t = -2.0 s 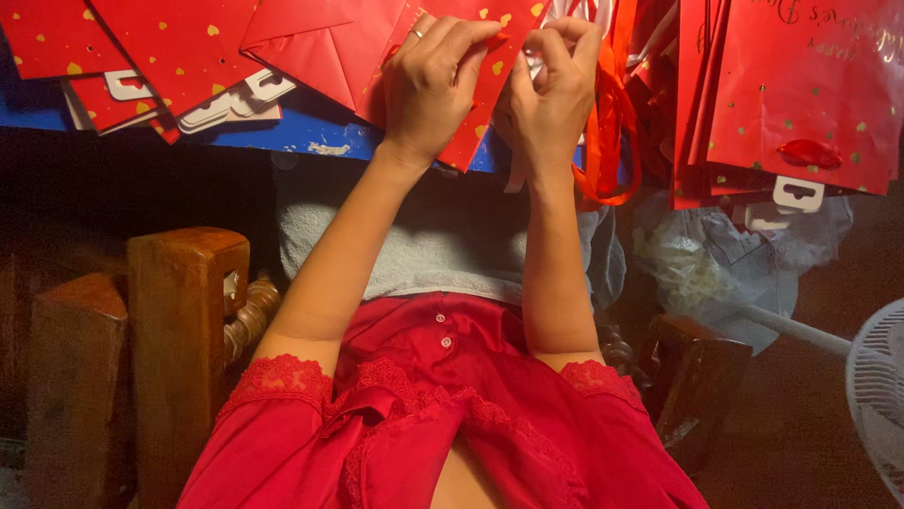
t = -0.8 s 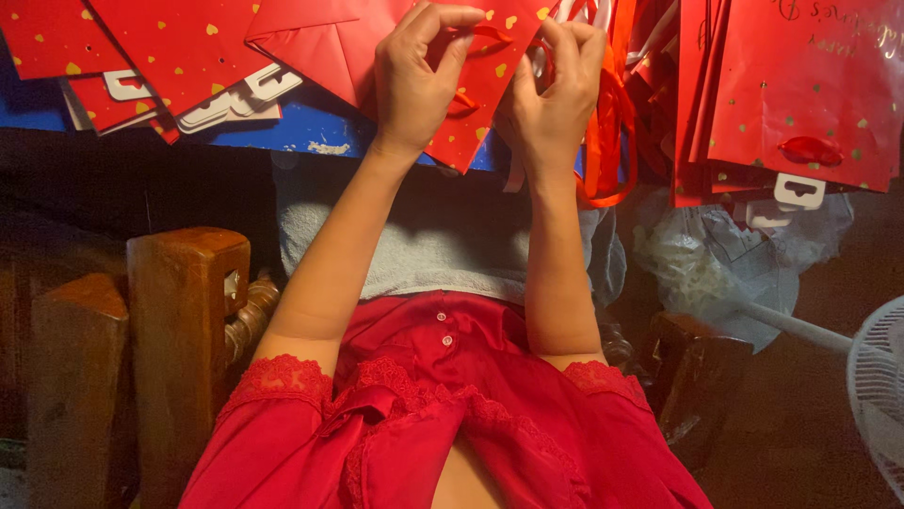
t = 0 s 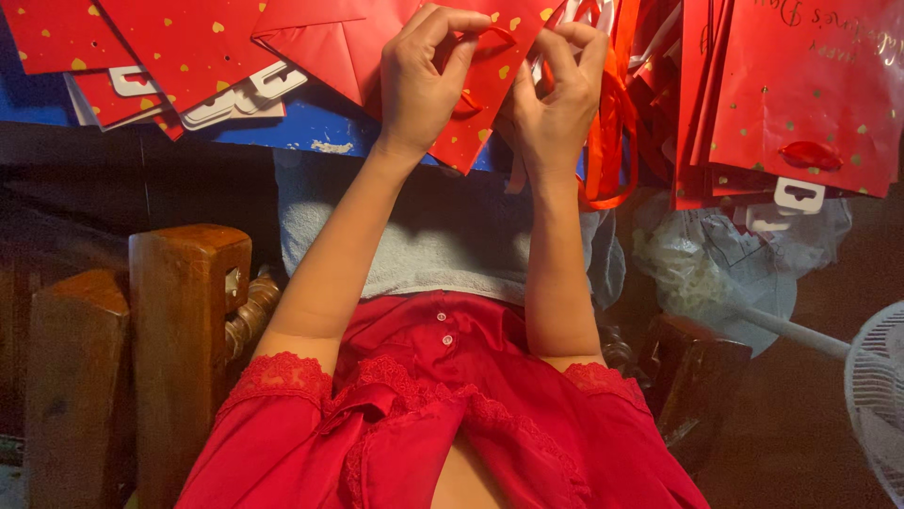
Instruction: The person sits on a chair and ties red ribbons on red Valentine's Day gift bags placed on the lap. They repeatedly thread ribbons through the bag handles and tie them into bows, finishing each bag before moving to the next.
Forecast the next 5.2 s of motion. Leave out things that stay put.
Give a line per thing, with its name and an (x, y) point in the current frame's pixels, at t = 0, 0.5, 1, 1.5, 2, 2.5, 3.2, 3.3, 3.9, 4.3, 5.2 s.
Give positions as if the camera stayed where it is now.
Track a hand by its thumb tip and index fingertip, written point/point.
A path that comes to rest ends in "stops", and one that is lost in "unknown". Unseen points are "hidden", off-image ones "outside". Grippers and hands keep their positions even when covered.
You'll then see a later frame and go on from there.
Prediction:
red Valentine's gift bag: (393, 47) (394, 49) (396, 51) (395, 50) (401, 37) (417, 68) (507, 29) (535, 48) (364, 45) (378, 50) (392, 48)
red satin ribbon: (494, 40) (494, 48) (503, 65) (507, 74) (506, 69) hidden hidden hidden hidden hidden hidden
red satin ribbon: hidden hidden hidden hidden hidden hidden hidden hidden (563, 128) (562, 121) (477, 90)
left hand: (472, 35)/(480, 21) (480, 50)/(484, 20) (493, 41)/(493, 17) (517, 100)/(495, 12) (473, 90)/(487, 30) (394, 77)/outside (472, 237)/(481, 264) (475, 179)/(492, 191) (475, 117)/(467, 52) (464, 104)/(466, 70) (461, 93)/(465, 79)
right hand: (519, 54)/(533, 31) (534, 53)/(545, 26) (579, 36)/(571, 41) (588, 41)/(593, 34) (534, 82)/(502, 54) (510, 181)/(536, 104) (550, 90)/(557, 78) (588, 88)/(583, 85) (584, 137)/(588, 125) (564, 181)/(571, 171) (486, 99)/(494, 97)

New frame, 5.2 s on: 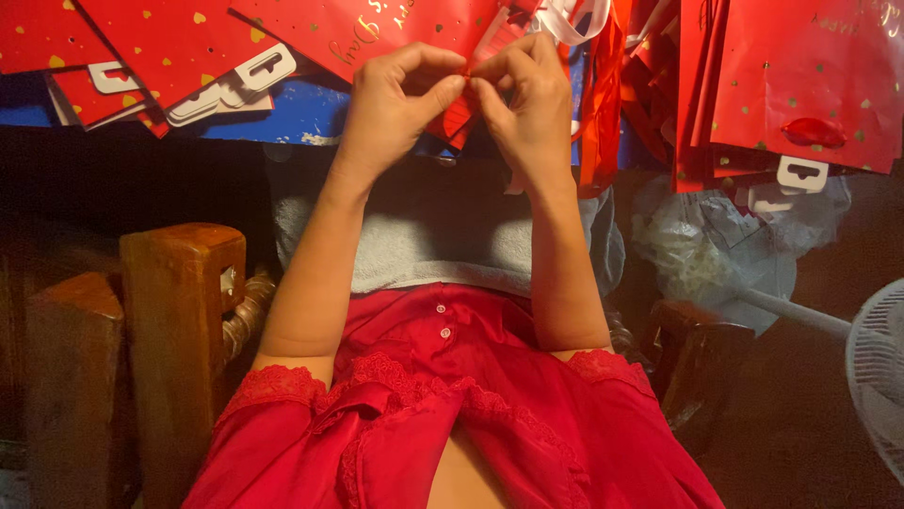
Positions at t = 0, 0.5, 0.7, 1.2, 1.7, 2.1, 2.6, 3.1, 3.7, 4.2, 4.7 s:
red satin ribbon: (470, 73) (451, 64) (444, 59) (450, 64) (454, 35) (425, 24) (404, 80) (397, 79) (393, 77) (398, 67) (397, 77)
left hand: (455, 77)/(458, 61) (434, 48)/(432, 44) (427, 41)/(422, 26) (455, 60)/(455, 54) (467, 75)/(459, 45) (448, 58)/(434, 24) (449, 58)/(446, 54) (450, 57)/(447, 52) (448, 57)/(445, 47) (464, 74)/(453, 25) (437, 53)/(426, 21)

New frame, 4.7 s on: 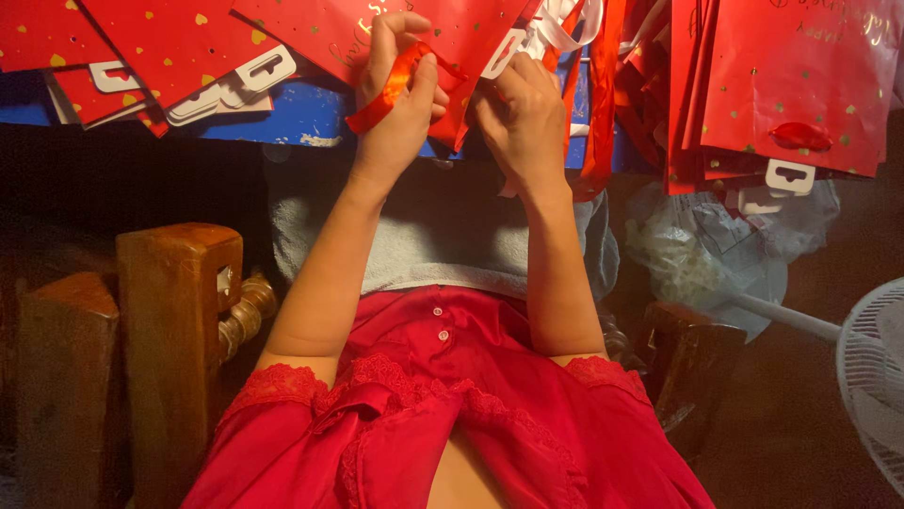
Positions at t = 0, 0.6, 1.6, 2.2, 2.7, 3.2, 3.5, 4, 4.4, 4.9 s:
red Valentine's gift bag: (381, 28) (381, 30) (392, 21) (404, 32) (388, 29) (400, 38) (380, 34) stops
red satin ribbon: (395, 82) (406, 18) (429, 14) (402, 25) (402, 71) (402, 116) (447, 160) (451, 164) (448, 166) (423, 149)
left hand: (435, 59)/(424, 28) (435, 49)/(423, 34) (450, 58)/(452, 23) outside unknown
right hand: (481, 94)/(478, 74) (479, 91)/(484, 83) (487, 62)/(498, 57) (491, 66)/(497, 54) (492, 68)/(500, 51) (499, 73)/(532, 3) (494, 79)/(529, 3) (491, 82)/(523, 7) (489, 83)/(516, 5) (517, 67)/outside

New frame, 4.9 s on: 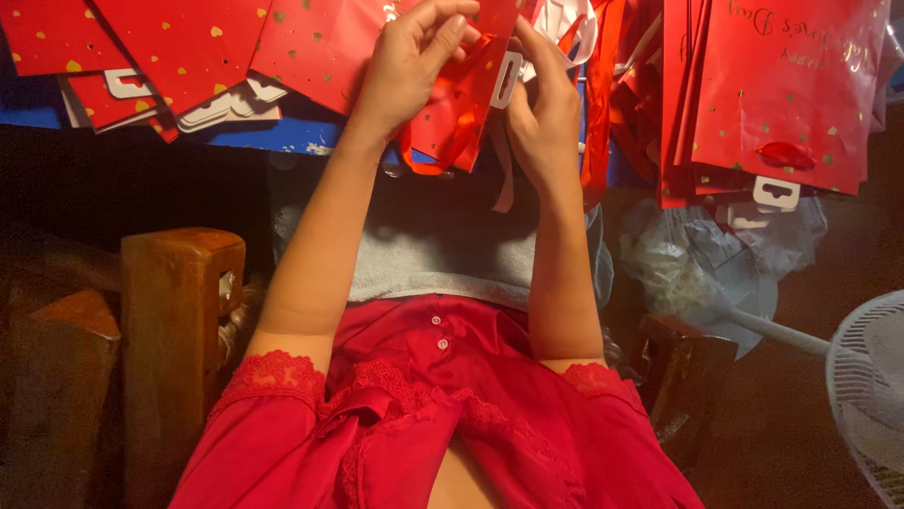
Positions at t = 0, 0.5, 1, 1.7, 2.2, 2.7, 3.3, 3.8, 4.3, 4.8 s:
red Valentine's gift bag: (381, 49) (385, 48) (389, 53) (399, 65) (398, 64) (404, 68) (401, 68) (396, 63) (396, 60) (389, 58)
red satin ribbon: (424, 163) (425, 155) (440, 135) (427, 99) (453, 50) (444, 54) (446, 47) (422, 47) (444, 37) (457, 55)
left hand: (477, 8)/outside (486, 32)/(497, 14) (474, 75)/(488, 25) (438, 17)/(443, 24) (450, 10)/(438, 9) (392, 13)/(406, 12) (423, 66)/(415, 37) (387, 37)/(378, 23) (396, 30)/(424, 39) (426, 56)/(454, 17)
right hand: (515, 86)/(517, 15) (505, 54)/(512, 33) (541, 39)/(534, 31) (539, 28)/(535, 23) (579, 23)/(570, 27) (580, 24)/(557, 20) (582, 38)/(558, 31) stops

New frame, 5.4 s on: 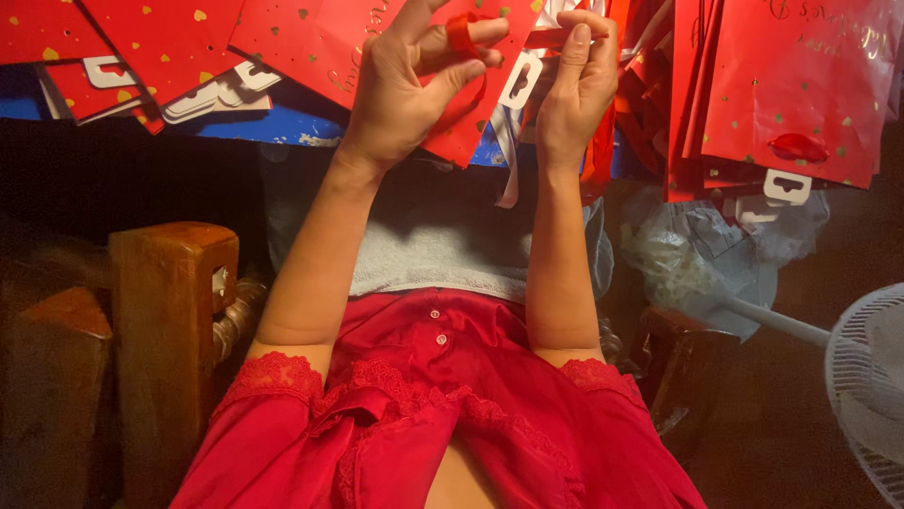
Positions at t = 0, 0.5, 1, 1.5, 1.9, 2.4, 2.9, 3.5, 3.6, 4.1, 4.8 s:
red satin ribbon: (460, 34) (463, 32) (457, 37) (457, 37) (458, 36) (448, 28) (465, 37) (467, 44) (469, 45) (475, 51) (488, 71)
left hand: (479, 64)/outside (421, 49)/outside (403, 38)/(406, 2) (438, 33)/(434, 16) (444, 34)/(434, 27) (436, 27)/(428, 21) (455, 41)/(439, 30) (460, 45)/(445, 33) (465, 45)/(448, 35) (475, 98)/(446, 83) (488, 135)/(454, 86)
right hand: (588, 15)/(563, 13) (597, 28)/(573, 26) (629, 42)/(610, 30) (548, 29)/(552, 16) (539, 38)/(556, 15) (507, 54)/(525, 28) (521, 42)/(535, 31) (530, 37)/(529, 30) (536, 33)/(534, 26) (514, 47)/(524, 31) (552, 31)/(551, 36)

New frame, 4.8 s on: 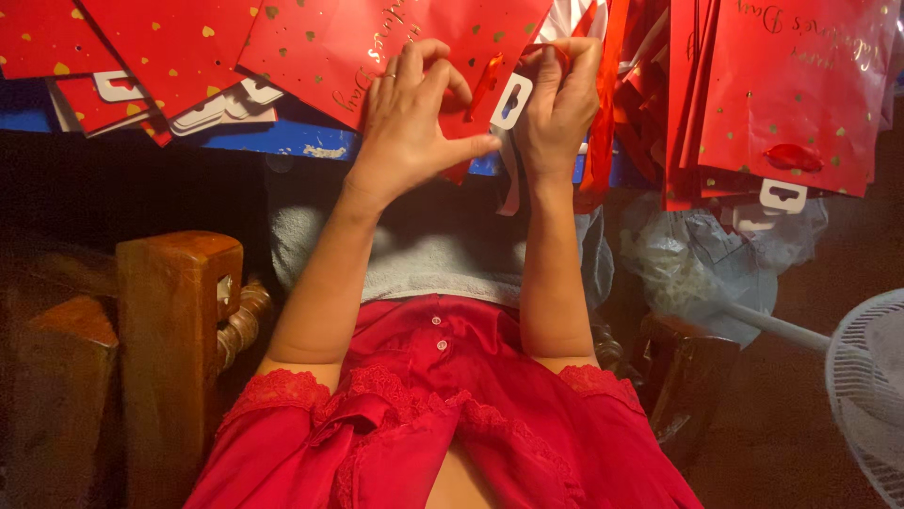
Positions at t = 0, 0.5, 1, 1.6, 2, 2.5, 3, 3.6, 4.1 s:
red Valentine's gift bag: (388, 57) (382, 56) (383, 51) (478, 68) (793, 177) (765, 67) stops
red Valentine's gift bag: (172, 45) (172, 45) (172, 45) (172, 45) (172, 45) (172, 45) (172, 45) (220, 12) (414, 21)
red satin ribbon: (487, 82) (519, 53) (463, 59) (661, 163) (769, 219) (781, 185) stops
left hand: (487, 145)/(454, 97) (459, 101)/(444, 85) (422, 112)/(405, 117) (491, 195)/(484, 189) (589, 250)/(619, 249) (580, 245)/(605, 235) (327, 77)/(320, 58) (251, 24)/(234, 15) (481, 57)/(468, 60)
right hand: (550, 44)/(549, 48) (532, 110)/(540, 76) (454, 120)/(456, 85) (508, 227)/(579, 138) (749, 235)/(770, 201) (719, 269)/(751, 242) (443, 106)/(441, 84) (444, 112)/(442, 94) (544, 141)/(543, 116)

